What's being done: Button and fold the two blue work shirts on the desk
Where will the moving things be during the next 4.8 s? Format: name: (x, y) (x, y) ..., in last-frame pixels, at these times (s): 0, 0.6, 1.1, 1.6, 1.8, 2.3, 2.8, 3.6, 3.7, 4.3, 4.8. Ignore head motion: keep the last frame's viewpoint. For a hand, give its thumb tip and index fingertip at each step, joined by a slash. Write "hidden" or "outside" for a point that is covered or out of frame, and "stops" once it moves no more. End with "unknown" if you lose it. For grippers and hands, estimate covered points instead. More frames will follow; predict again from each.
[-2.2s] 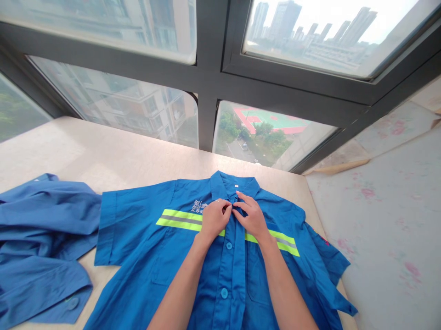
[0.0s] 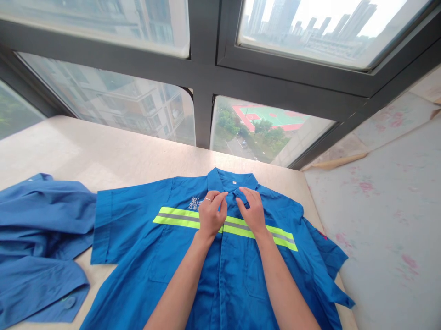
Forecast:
blue work shirt with neon reflective stripes: (223, 268) (223, 268) (223, 268) (223, 268) (223, 267) (223, 268) (223, 267) (223, 267) (224, 268) (222, 274) (220, 277)
left hand: (223, 197)/(227, 191) (224, 198)/(218, 187) (228, 201)/(216, 187) unknown

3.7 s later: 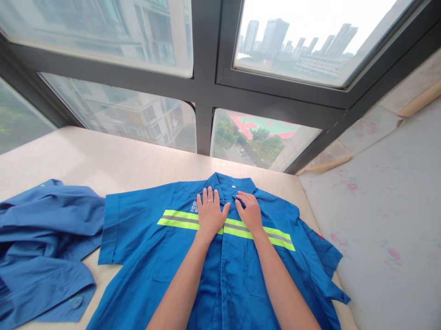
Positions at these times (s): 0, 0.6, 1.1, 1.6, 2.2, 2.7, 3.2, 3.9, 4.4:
blue work shirt with neon reflective stripes: (225, 269) (223, 276) (222, 278) (219, 284) (219, 302) (221, 301) (218, 300) (217, 319) (216, 312)
left hand: (228, 203)/(216, 190) (221, 198)/(219, 193) (220, 262)/(219, 242) (207, 303)/(201, 270) (209, 295)/(201, 264) (211, 276)/(202, 249) (211, 275)/(202, 246) outside/(220, 304) outside/(213, 317)
right hand: (238, 199)/(234, 196) (237, 200)/(233, 196) (238, 200)/(234, 196) (234, 203)/(235, 195) (212, 258)/(219, 233) (215, 290)/(220, 255) (224, 280)/(220, 256) unknown

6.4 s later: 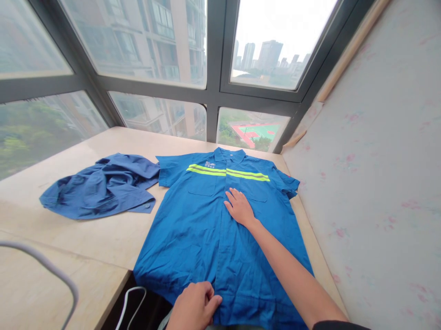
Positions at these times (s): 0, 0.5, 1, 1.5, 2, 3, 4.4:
left hand: (215, 296)/(214, 310) (214, 296)/(214, 307) (197, 264)/(194, 257) (235, 301)/(236, 267) (225, 325)/(226, 281) (227, 314)/(227, 280) (236, 217)/(228, 201)
right hand: (226, 202)/(226, 192) (225, 197)/(226, 189) (220, 206)/(226, 189) (220, 203)/(226, 188) (221, 204)/(226, 189) (220, 207)/(227, 191) (237, 212)/(238, 198)

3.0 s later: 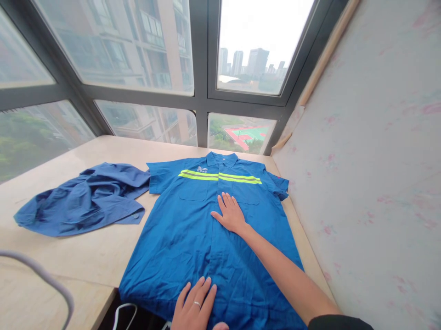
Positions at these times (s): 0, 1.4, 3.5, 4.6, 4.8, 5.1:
blue work shirt with neon reflective stripes: (215, 222) (215, 224) (213, 221) (221, 204) (217, 210) (216, 212)
left hand: (221, 325)/(220, 289) (229, 222)/(221, 206) (224, 226)/(218, 210) unknown
right hand: (212, 212)/(219, 196) (230, 216)/(231, 203) (285, 171)/(284, 173) (255, 182)/(251, 166) (262, 184)/(262, 172) (262, 205)/(263, 194)

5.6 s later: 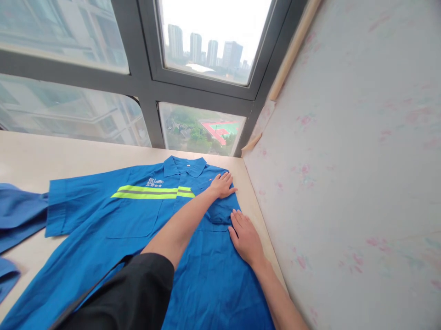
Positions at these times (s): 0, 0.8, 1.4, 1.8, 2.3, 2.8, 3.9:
blue work shirt with neon reflective stripes: (168, 244) (171, 250) (169, 258) (169, 260) (169, 261) (169, 261) (171, 251)
left hand: (237, 189)/(234, 177) (217, 184)/(212, 173) (196, 188)/(193, 185) (218, 227)/(220, 207) (217, 223)/(218, 224) (214, 231)/(213, 214) (216, 234)/(215, 214)
right hand: (232, 227)/(229, 213) (234, 226)/(232, 213) (237, 225)/(232, 215) (240, 224)/(234, 214) (242, 222)/(238, 214) (245, 223)/(241, 217) (217, 187)/(224, 178)

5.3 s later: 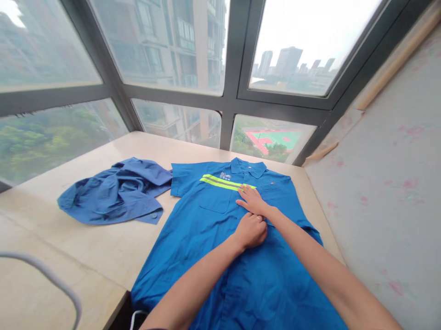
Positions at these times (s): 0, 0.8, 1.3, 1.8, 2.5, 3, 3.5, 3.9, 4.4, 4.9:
blue work shirt with neon reflective stripes: (233, 235) (236, 230) (236, 228) (235, 230) (235, 229) (234, 226) (239, 224) stops
left hand: (265, 228)/(264, 226) (206, 211)/(199, 199) (207, 212)/(198, 200) (206, 212)/(198, 200) (203, 198)/(199, 193) (183, 190)/(186, 188) (190, 190)/(186, 196) (188, 192)/(185, 190) (205, 201)/(200, 189) (206, 203)/(202, 189)
right hand: (237, 200)/(236, 188) (178, 177)/(189, 173) (180, 167)/(183, 167) (195, 176)/(194, 175) (211, 177)/(211, 178) (211, 181)/(216, 194) (202, 172)/(206, 165) stops

